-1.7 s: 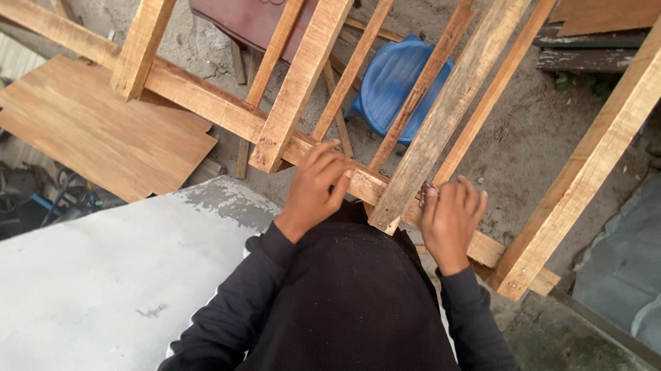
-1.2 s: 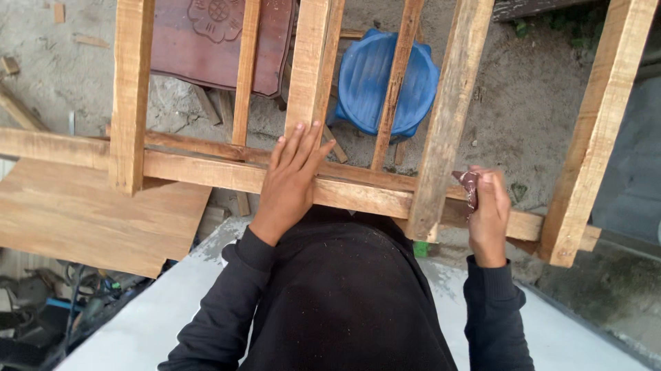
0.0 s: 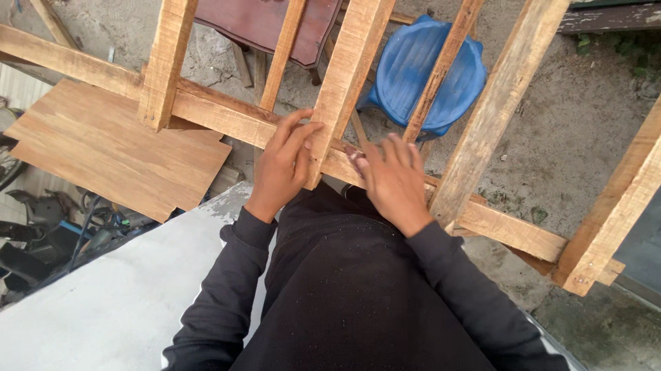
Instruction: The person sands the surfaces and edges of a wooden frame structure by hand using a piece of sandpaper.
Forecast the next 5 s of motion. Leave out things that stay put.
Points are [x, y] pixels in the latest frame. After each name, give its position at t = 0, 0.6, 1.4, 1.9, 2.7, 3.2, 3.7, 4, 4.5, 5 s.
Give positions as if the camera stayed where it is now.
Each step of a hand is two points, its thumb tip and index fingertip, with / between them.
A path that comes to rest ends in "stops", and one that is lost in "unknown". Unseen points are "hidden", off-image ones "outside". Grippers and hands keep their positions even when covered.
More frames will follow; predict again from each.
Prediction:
maroon sandpaper piece: [354, 157] [348, 150] [313, 123] [310, 127] [325, 97] [336, 76] [321, 115] [323, 116] [323, 89] [328, 58]
left hand: [306, 143]/[318, 125] [289, 120]/[295, 112] [281, 129]/[286, 122] [282, 126]/[288, 120] stops
right hand: [360, 158]/[366, 143] [343, 159]/[351, 155] [303, 118]/[339, 91] [301, 133]/[322, 121] [320, 92]/[327, 103] [328, 96]/[343, 66] [308, 156]/[316, 109] [323, 159]/[316, 115] [313, 131]/[313, 102] [316, 94]/[331, 53]

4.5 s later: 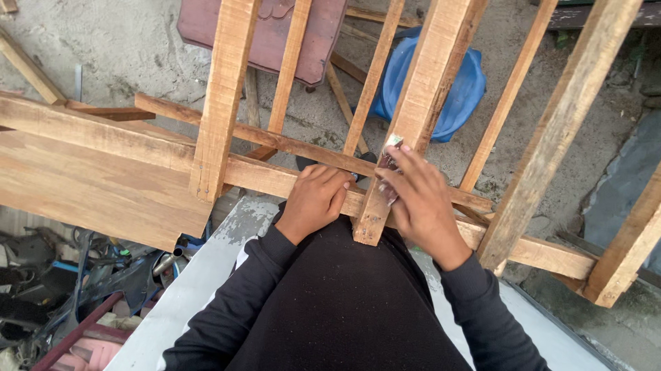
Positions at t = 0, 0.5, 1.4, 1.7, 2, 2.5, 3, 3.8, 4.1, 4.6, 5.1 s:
maroon sandpaper piece: [389, 158] [390, 126] [395, 130] [389, 158] [371, 193] [330, 179] [328, 161] [245, 154] [282, 160] [260, 162] [277, 165]
left hand: [345, 185]/[350, 182] [343, 187]/[349, 182] [347, 184]/[347, 179] [346, 188]/[348, 183] [334, 195]/[336, 182] [275, 197]/[285, 181] [238, 137]/[236, 99] [230, 134]/[234, 97] [231, 131]/[236, 97] stops
right hand: [381, 198]/[380, 171] [378, 159]/[393, 122] [386, 170]/[390, 147] [381, 194]/[376, 171] [371, 207]/[365, 182] [329, 185]/[337, 188] [320, 161]/[330, 182] [255, 154]/[261, 161] [269, 156]/[273, 157] [268, 161]/[272, 172] [280, 165]/[281, 175]

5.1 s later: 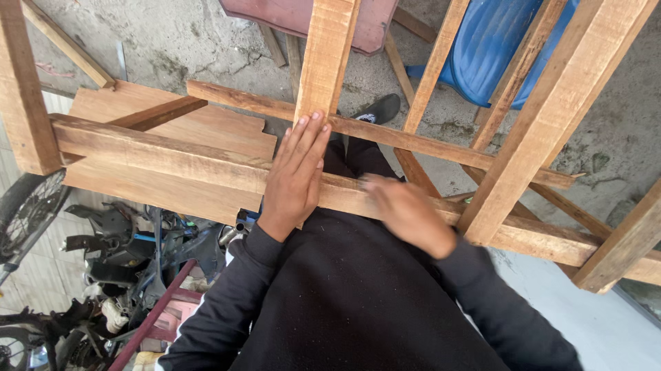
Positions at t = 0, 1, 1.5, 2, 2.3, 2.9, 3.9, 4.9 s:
maroon sandpaper piece: [364, 183] [401, 193] [358, 168] [313, 138] [293, 152] [299, 111] [317, 45] [296, 102]
left hand: [319, 158]/[327, 123] [315, 159]/[326, 124] [292, 164]/[291, 125] [274, 163]/[266, 130] [274, 158]/[267, 128] [298, 159]/[284, 120] [316, 145]/[288, 95] [266, 160]/[268, 139]
right hand: [369, 187]/[365, 191] [400, 198]/[395, 195] [346, 172]/[340, 149] [296, 174]/[281, 147] [291, 178]/[278, 141] [300, 124]/[286, 90] [315, 40]/[332, 45] [296, 83]/[286, 57]

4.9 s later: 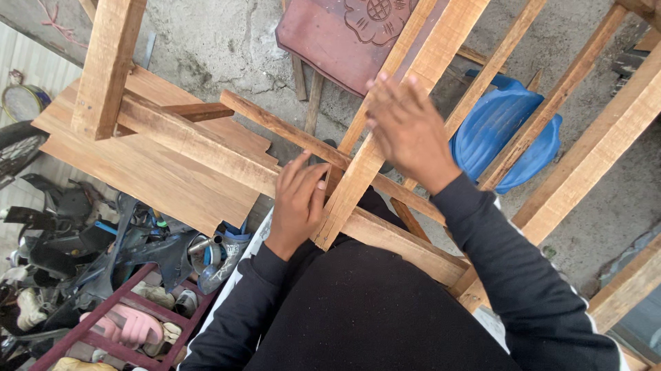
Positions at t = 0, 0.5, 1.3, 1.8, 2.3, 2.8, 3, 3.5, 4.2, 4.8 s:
maroon sandpaper piece: [361, 141] [346, 157] [342, 199] [387, 141] [391, 147] [416, 118] [416, 113] [430, 89] [479, 11] [495, 7]
left hand: [320, 183]/[326, 165] [321, 186]/[327, 177] [307, 186]/[315, 179] [344, 199]/[351, 179] [368, 178]/[367, 140] [379, 171]/[387, 129] [371, 169]/[385, 127] [378, 166]/[385, 130] [392, 149]/[395, 112] [434, 96]/[438, 50]
right hand: [366, 127]/[364, 105] [342, 167]/[340, 149] [332, 204]/[335, 205] [389, 135]/[399, 135] [379, 150]/[403, 152] [408, 135]/[424, 112] [401, 121]/[428, 101] [411, 83]/[455, 67] [463, 10]/outside outside/[485, 10]

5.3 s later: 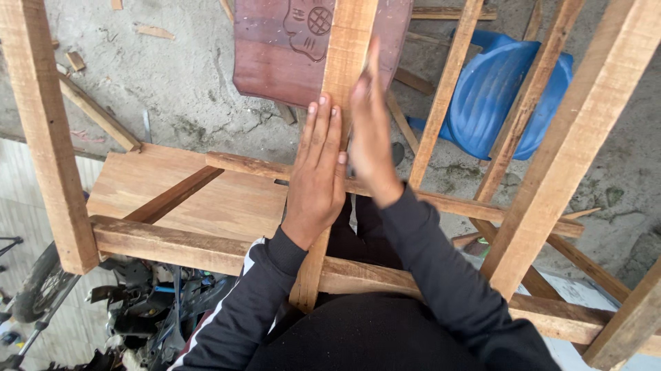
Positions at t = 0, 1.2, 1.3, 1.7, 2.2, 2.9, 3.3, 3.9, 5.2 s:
maroon sandpaper piece: hidden hidden hidden [358, 127] [359, 164] [392, 274] [387, 292] [418, 293] [334, 297]
left hand: [339, 150]/[335, 106] [320, 232]/[313, 198] [319, 232]/[314, 196] [316, 230]/[313, 198] [316, 230]/[310, 202] [311, 222]/[312, 199] [309, 225]/[312, 201] [375, 300]/[372, 277] [275, 278]/[280, 264]
right hand: [362, 81]/[380, 42] [354, 130]/[367, 88] [352, 130]/[363, 92] [350, 153]/[349, 122] [345, 173]/[323, 158] [382, 288]/[386, 260] [378, 302]/[381, 278] [414, 307]/[425, 287] [329, 301]/[333, 256]

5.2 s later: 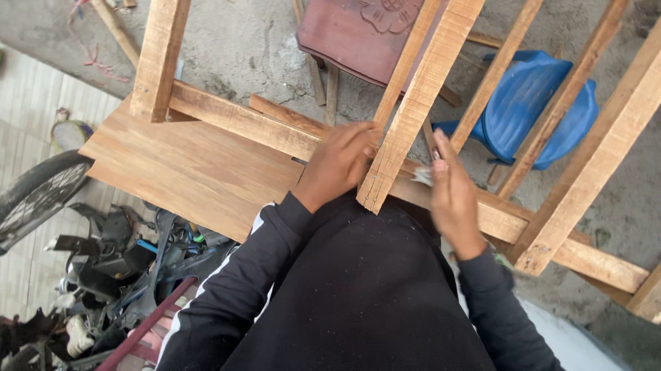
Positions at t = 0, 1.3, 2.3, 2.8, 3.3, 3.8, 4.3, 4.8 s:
maroon sandpaper piece: [426, 173] [382, 121] [310, 133] [297, 123] [251, 109] [180, 74] [198, 77] hidden
left hand: [367, 147]/[376, 133] [340, 139]/[331, 145] [227, 102]/[238, 96] [171, 63]/[181, 33] [166, 63]/[167, 22] [163, 50]/[176, 11] [168, 44]/[164, 37] [187, 35]/[165, 19]
right hand: [429, 165]/[428, 136] [371, 115]/[375, 105] [299, 130]/[310, 143] [291, 130]/[298, 129] [251, 111]/[262, 108] [178, 76]/[194, 77] [186, 71]/[199, 78] [193, 78]/[206, 90]

